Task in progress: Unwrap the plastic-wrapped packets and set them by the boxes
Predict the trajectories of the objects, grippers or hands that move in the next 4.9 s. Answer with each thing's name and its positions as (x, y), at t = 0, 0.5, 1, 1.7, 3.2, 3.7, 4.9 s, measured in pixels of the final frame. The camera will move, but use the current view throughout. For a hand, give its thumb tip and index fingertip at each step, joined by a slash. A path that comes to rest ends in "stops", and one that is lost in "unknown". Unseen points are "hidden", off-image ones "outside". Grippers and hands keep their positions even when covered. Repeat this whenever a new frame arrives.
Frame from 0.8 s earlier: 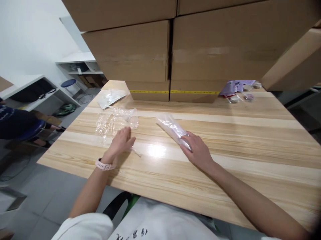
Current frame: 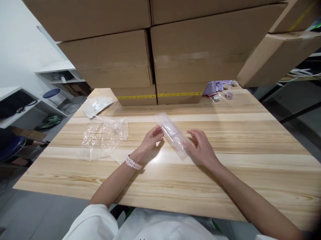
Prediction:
long clear plastic wrap: (173, 136) (182, 131) (173, 141) (172, 146) (182, 144) (192, 140) (192, 140)
small red and white packets: hidden hidden hidden hidden (153, 147) (155, 146) (223, 96)
left hand: (165, 136)/(165, 127) (179, 133)/(177, 132) (158, 147)/(162, 146) (152, 154)/(151, 148) (141, 151)/(143, 140) (151, 146)/(153, 137) (151, 146)/(152, 135)
right hand: (181, 142)/(184, 134) (201, 128)/(197, 132) (197, 151)/(188, 148) (208, 154)/(196, 150) unknown

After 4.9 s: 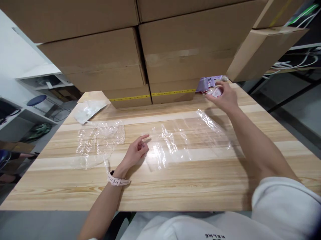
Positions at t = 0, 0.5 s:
small red and white packets: (216, 92) (223, 102)
left hand: (150, 147)/(150, 136) (150, 147)/(143, 129)
right hand: (206, 97)/(214, 85) (216, 109)/(220, 105)

